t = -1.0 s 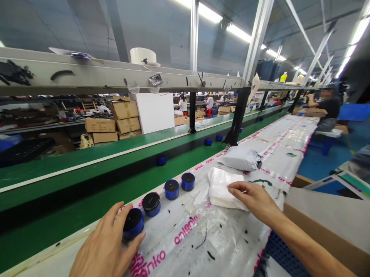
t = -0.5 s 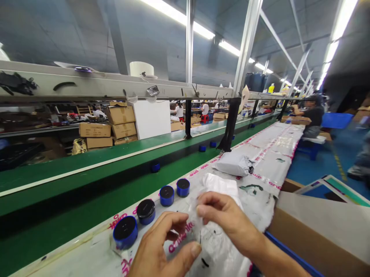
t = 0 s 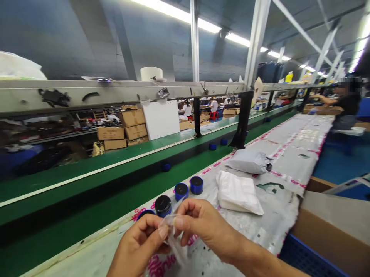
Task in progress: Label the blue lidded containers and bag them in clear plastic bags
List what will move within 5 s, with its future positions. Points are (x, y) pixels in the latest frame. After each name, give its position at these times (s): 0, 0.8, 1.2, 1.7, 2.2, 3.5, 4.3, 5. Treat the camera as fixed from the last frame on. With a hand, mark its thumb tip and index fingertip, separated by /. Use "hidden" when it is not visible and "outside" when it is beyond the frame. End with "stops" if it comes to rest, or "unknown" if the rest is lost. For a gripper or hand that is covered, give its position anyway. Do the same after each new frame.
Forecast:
blue container with black lid: (146, 217) (146, 217) (146, 217) (146, 217) (141, 229) (148, 232) (140, 252) (146, 253)
clear plastic bag: (173, 237) (154, 214) (156, 209) (142, 201) (128, 208) (142, 237) (146, 245) (151, 248)
left hand: (167, 223)/(162, 234) (133, 231)/(139, 216) (132, 224)/(141, 205) (113, 222)/(130, 207) (106, 225)/(112, 213) (131, 240)/(130, 232) (146, 272)/(140, 235) (152, 266)/(149, 225)
right hand: (171, 224)/(178, 225) (166, 237)/(146, 240) (159, 212)/(150, 203) (153, 203)/(145, 208) (138, 235)/(137, 217) (139, 256)/(146, 223) (139, 258)/(139, 263) (158, 232)/(152, 236)

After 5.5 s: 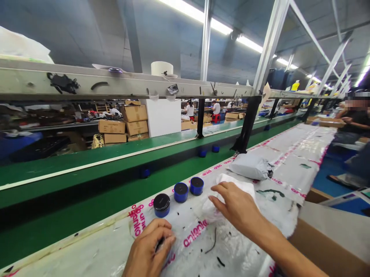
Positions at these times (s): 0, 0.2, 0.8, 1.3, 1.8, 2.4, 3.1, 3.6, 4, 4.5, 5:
blue container with black lid: (160, 244) (166, 239) (178, 253) stops
blue container with black lid: (161, 205) (161, 205) (161, 205) (161, 205) (161, 205) (161, 205) (161, 205) (161, 205) (158, 209) (147, 222) (155, 210)
clear plastic bag: (164, 247) (169, 243) (180, 250) stops
clear plastic bag: hidden hidden hidden (217, 194) (178, 204) (146, 204) (133, 202) (129, 214) (133, 223) (141, 204) (147, 199)
left hand: (173, 233)/(173, 245) (182, 233)/(181, 241) (197, 250)/(198, 227) (212, 214)/(209, 208) (173, 193)/(169, 204) (132, 203)/(144, 196) (119, 222)/(130, 196) (119, 215)/(122, 201) (121, 229)/(129, 208) (129, 230)/(136, 198) (136, 226)/(147, 201)
right hand: (212, 196)/(210, 192) (230, 201)/(230, 206) (233, 191)/(233, 198) (227, 182)/(228, 186) (180, 185)/(185, 191) (165, 198)/(156, 201) (147, 201)/(148, 203) (137, 226)/(133, 227) (161, 214)/(157, 203) (146, 239)/(145, 207) (153, 226)/(158, 195)

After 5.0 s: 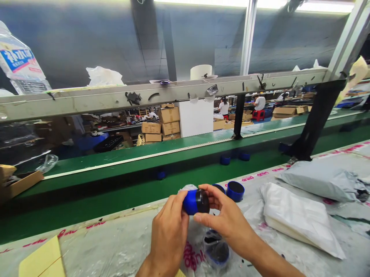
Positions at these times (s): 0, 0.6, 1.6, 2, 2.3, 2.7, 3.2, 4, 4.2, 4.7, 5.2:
blue container with black lid: (196, 202) (200, 207) (185, 218) (188, 220) (192, 219) (201, 212) (215, 209) (215, 212) stops
clear plastic bag: (188, 190) (192, 205) (183, 216) (186, 217) (193, 216) (205, 210) (219, 207) (219, 211) stops
clear plastic bag: hidden hidden hidden hidden hidden hidden hidden (279, 193) (267, 196) (237, 192) (210, 172)
left hand: (179, 211)/(189, 192) (189, 207)/(189, 202) (195, 216)/(195, 210) (196, 212)/(196, 208) (208, 236)/(203, 216) (214, 209)/(212, 219) (225, 203)/(220, 207) (248, 205)/(247, 195) (274, 209)/(263, 197) (224, 182)/(221, 184) (200, 177)/(203, 174)
right hand: (195, 214)/(198, 189) (201, 219)/(197, 198) (200, 208)/(199, 214) (201, 226)/(202, 229) (203, 225)/(203, 222) (244, 194)/(243, 199) (291, 214)/(288, 224) (291, 191)/(286, 195) (273, 193)/(275, 199) (246, 182)/(249, 185) (228, 191)/(220, 193)

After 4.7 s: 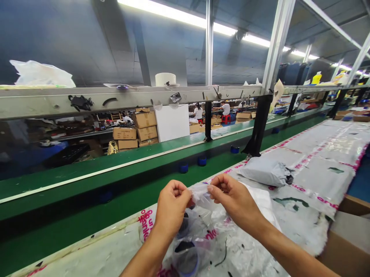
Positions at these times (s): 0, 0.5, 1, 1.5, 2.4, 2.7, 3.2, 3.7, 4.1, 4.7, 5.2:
blue container with black lid: (187, 198) (187, 198) (187, 198) (187, 199) (184, 189) (186, 189) (191, 189) (182, 193) (172, 200) (175, 211) (186, 188)
clear plastic bag: (201, 199) (177, 181) (171, 174) (169, 186) (177, 173) (178, 174) (181, 188) (179, 193) (171, 199) (176, 208) (186, 185)
left hand: (190, 189)/(186, 192) (166, 189)/(170, 184) (166, 191)/(166, 175) (162, 193)/(160, 178) (172, 201)/(175, 175) (178, 205)/(180, 178) (189, 200)/(186, 182) (189, 205)/(186, 182) (181, 193)/(182, 189) (185, 202)/(186, 200) (195, 173)/(196, 178)
right hand: (208, 187)/(211, 189) (194, 199)/(186, 202) (180, 186)/(181, 189) (195, 204)/(182, 191) (188, 201)/(186, 180) (189, 198)/(191, 177) (197, 197)/(192, 181) (181, 204)/(178, 184) (184, 203)/(174, 192) (187, 201)/(192, 194) (192, 177)/(195, 177)

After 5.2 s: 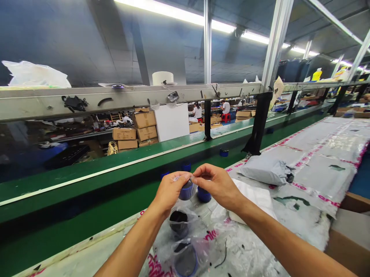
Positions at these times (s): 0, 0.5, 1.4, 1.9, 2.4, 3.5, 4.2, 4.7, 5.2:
blue container with black lid: (185, 189) (186, 199) (182, 204) stops
blue container with black lid: (72, 209) (72, 209) (72, 209) (92, 206) (122, 233) stops
clear plastic bag: (184, 186) (186, 198) (183, 203) stops
clear plastic bag: hidden hidden hidden hidden (242, 194) (183, 189) (182, 172) (179, 179) (182, 178)
left hand: (193, 174)/(195, 178) (193, 188)/(190, 193) (114, 188)/(109, 186) (97, 206)/(89, 197) (164, 219)/(165, 209) (167, 187)/(179, 184) (170, 179)/(171, 164) (173, 176)/(168, 168) (169, 184)/(173, 166)
right hand: (191, 178)/(193, 177) (238, 208)/(239, 205) unknown

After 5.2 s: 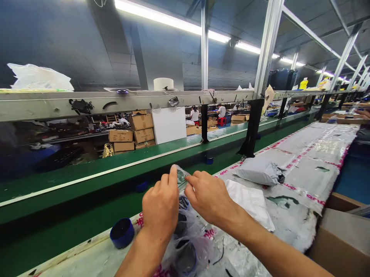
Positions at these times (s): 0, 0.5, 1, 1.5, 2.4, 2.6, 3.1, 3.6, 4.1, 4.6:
blue container with black lid: (202, 193) (202, 193) (204, 191) (205, 190) (208, 185) (210, 187) (206, 198) (197, 205) (197, 213) (193, 214)
clear plastic bag: (182, 178) (183, 178) (190, 182) (192, 174) (198, 179) (200, 181) (199, 197) (194, 201) (197, 210) (192, 211)
left hand: (170, 184)/(173, 167) (175, 183)/(176, 165) (180, 186)/(181, 167) (185, 191)/(188, 168) (201, 194)/(202, 191) (201, 199)/(198, 187) (209, 209)/(207, 185) (194, 184)/(201, 189) (190, 183)/(203, 193) (206, 216)/(202, 204)
right hand: (188, 183)/(188, 186) (197, 176)/(191, 172) (207, 195)/(204, 183) (214, 203)/(202, 176) (206, 197)/(208, 176) (205, 198)/(210, 177) (199, 215)/(202, 188) (205, 204)/(199, 195) (203, 215)/(204, 213) (203, 205)/(206, 213)

